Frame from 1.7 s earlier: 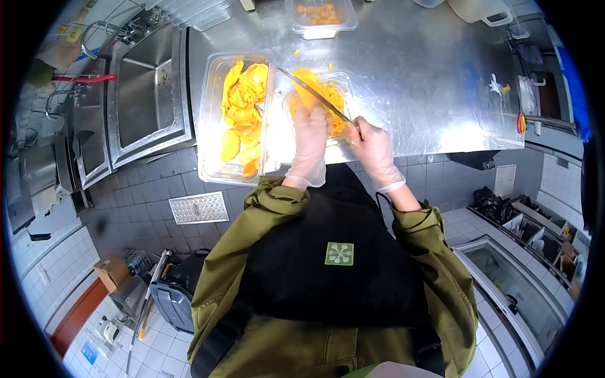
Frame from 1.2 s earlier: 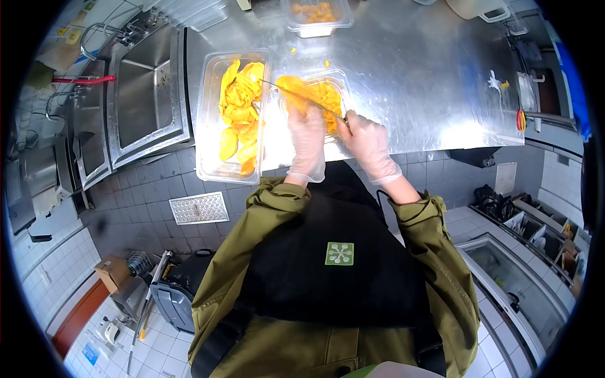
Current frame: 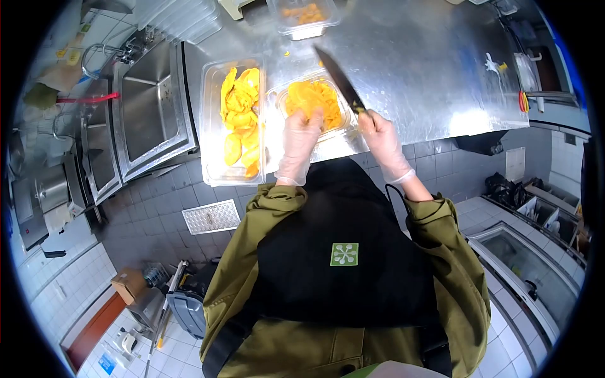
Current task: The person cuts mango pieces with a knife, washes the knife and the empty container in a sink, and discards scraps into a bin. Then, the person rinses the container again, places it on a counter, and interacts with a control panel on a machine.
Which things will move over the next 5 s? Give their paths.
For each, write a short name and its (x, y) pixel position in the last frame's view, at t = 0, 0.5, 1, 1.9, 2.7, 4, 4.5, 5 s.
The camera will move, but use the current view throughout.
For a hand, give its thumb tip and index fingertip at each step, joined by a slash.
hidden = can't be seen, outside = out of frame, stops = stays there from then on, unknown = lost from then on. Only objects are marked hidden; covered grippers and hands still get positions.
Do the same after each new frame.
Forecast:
black-handled kitchen knife: (347, 91) (337, 79) (330, 75) (334, 74) (323, 93) (329, 88) (325, 92) (320, 102)
peeled mango piece: (303, 101) (316, 100) (311, 105) (313, 106) (308, 105) (308, 100) (304, 101) (302, 102)
left hand: (319, 113)/(320, 114) (325, 115)/(316, 106) (305, 104)/(312, 101) (306, 98)/(314, 96) (300, 99)/(312, 101) (303, 101)/(315, 95) stops
right hand: (360, 117)/(360, 122) (336, 97)/(328, 105) (345, 96)/(340, 105) (348, 95)/(344, 103) (339, 110)/(338, 115) (345, 109)/(345, 115) (341, 113)/(346, 119) (340, 119)/(346, 121)

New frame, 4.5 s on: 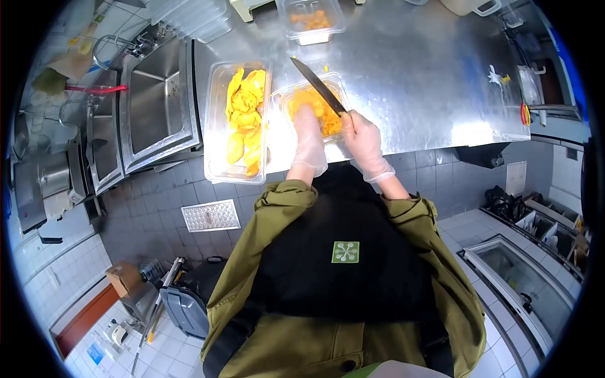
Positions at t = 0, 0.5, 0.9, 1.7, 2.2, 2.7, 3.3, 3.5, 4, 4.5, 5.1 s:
black-handled kitchen knife: (327, 95) (323, 105) (323, 103) (315, 107) (308, 102) (316, 100) (321, 106) (324, 111) (321, 119) (319, 117) (323, 111)
peeled mango piece: (307, 104) (305, 104) (306, 106) (308, 113) (307, 114) (311, 114) (307, 113) (307, 113) (305, 114) (310, 121) (316, 123)
left hand: (306, 104)/(314, 99) (305, 101)/(313, 98) (313, 102)/(316, 101) (302, 106)/(311, 104) (307, 112)/(314, 109) (313, 114)/(319, 113) (316, 111)/(318, 112) (317, 114)/(319, 112) (314, 114)/(317, 114) (313, 121)/(316, 122) (323, 128)/(325, 131)
right hand: (342, 117)/(346, 123) (341, 123)/(347, 125) (340, 121)/(346, 123) (332, 121)/(337, 119) (323, 112)/(329, 111) (333, 113)/(340, 114) (342, 121)/(349, 124) (339, 122)/(347, 123) (332, 124)/(339, 124) (329, 122)/(334, 121) (330, 116)/(334, 114)

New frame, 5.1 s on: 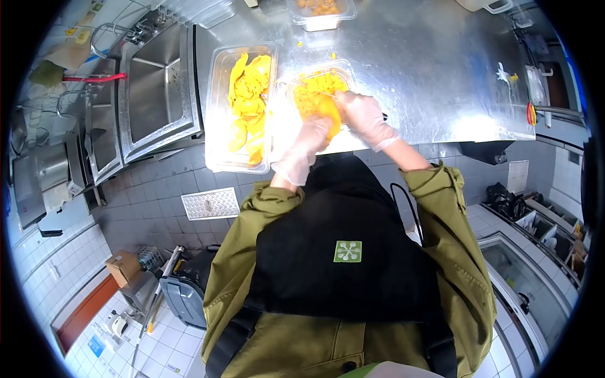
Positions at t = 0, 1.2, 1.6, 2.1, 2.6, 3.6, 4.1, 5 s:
black-handled kitchen knife: (331, 99) (337, 91) (331, 88) (338, 87) (344, 81) (326, 74) (336, 71) (331, 81)
oval peeled mango piece: (237, 134) hidden hidden (228, 127) (315, 90) (315, 96) (323, 92) (314, 90)
left hand: (331, 117)/(333, 119) (235, 111)/(226, 103) (244, 129)/(234, 127) (237, 128)/(226, 125) (326, 92)/(318, 81) (303, 99)/(307, 91) (314, 86)/(319, 82) (304, 88)/(312, 86)
right hand: (338, 104)/(343, 103) (356, 106)/(358, 110) (349, 105)/(351, 108) (354, 105)/(353, 108) (349, 94)/(337, 94) (341, 89)/(341, 95) (352, 92)/(350, 97) (350, 97)/(352, 102)

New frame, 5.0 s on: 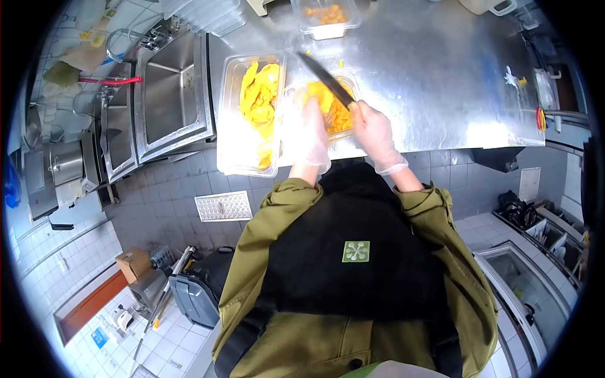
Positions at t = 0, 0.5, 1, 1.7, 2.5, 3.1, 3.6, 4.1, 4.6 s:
black-handled kitchen knife: (336, 89) (340, 90) (335, 99) (335, 103) (329, 95) (326, 93) (336, 96) (339, 104) (329, 88)
oval peeled mango piece: (320, 97) (316, 97) (317, 104) (316, 106) (323, 106) (322, 107) (330, 112) (325, 111) (320, 110)
left hand: (311, 96)/(318, 93) (309, 98)/(315, 95) (312, 101)/(318, 102) (318, 105)/(323, 102) (325, 106)/(330, 106) (317, 104)/(323, 111) (324, 109)/(328, 107) (328, 112)/(330, 110) (331, 121)/(332, 116)
right hand: (354, 104)/(356, 110) (356, 110)/(359, 116) (354, 114)/(359, 119) (355, 119)/(360, 120) (348, 110)/(356, 114) (345, 105)/(353, 105) (359, 99)/(365, 98) (350, 104)/(356, 100) (349, 89)/(355, 88)

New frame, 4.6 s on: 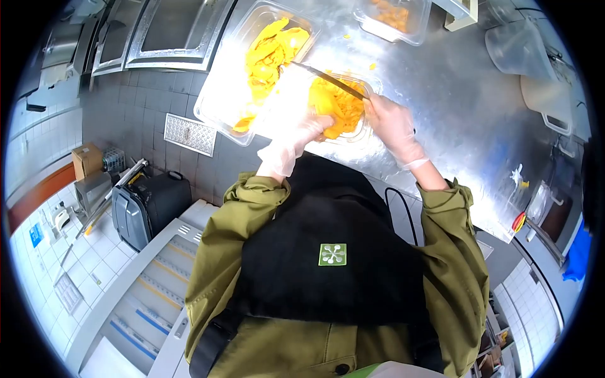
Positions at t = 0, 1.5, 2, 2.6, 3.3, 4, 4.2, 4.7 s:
black-handled kitchen knife: (348, 90) (366, 83) (353, 93) (348, 95) (342, 101) (338, 104) (340, 99) (346, 94)
oval peeled mango piece: (325, 104) (337, 107) (334, 100) (330, 96) (325, 98) (327, 108) (335, 115) (334, 112)
left hand: (330, 122)/(334, 115) (333, 101)/(337, 98) (328, 94)/(335, 96) (324, 91)/(335, 93) (322, 96)/(331, 97) (330, 106)/(335, 102) (335, 117)/(340, 111) (335, 115)/(338, 111)
right hand: (366, 103)/(373, 105) (377, 108)/(373, 111) (368, 116)/(365, 122) (360, 116)/(361, 125) (357, 122)/(362, 128) (353, 122)/(360, 126) (356, 118)/(362, 120) (363, 113)/(368, 113)

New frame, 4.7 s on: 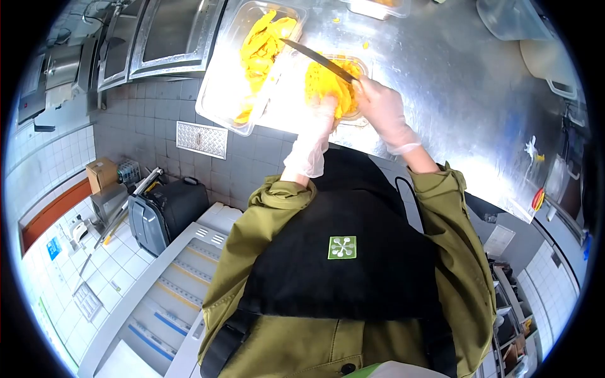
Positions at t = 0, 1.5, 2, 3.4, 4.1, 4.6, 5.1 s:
black-handled kitchen knife: (337, 70) (337, 91) (340, 88) (368, 74) (356, 84) (339, 80) (352, 74)
oval peeled mango piece: (329, 91) (325, 99) (323, 99) (269, 52) hidden hidden hidden
peeled mango slice: hidden hidden hidden hidden (251, 100) (253, 82) (336, 87)
left hand: (329, 93)/(333, 90) (329, 99)/(333, 100) (322, 102)/(327, 106) (271, 67)/(261, 63) (257, 105)/(251, 100) (249, 64)/(258, 65) (330, 60)/(336, 64)
right hand: (357, 87)/(362, 86) (347, 96)/(345, 92) (347, 92)/(350, 90) (384, 98)/(387, 106) (368, 109)/(372, 117) (355, 104)/(358, 112) (370, 98)/(374, 109)

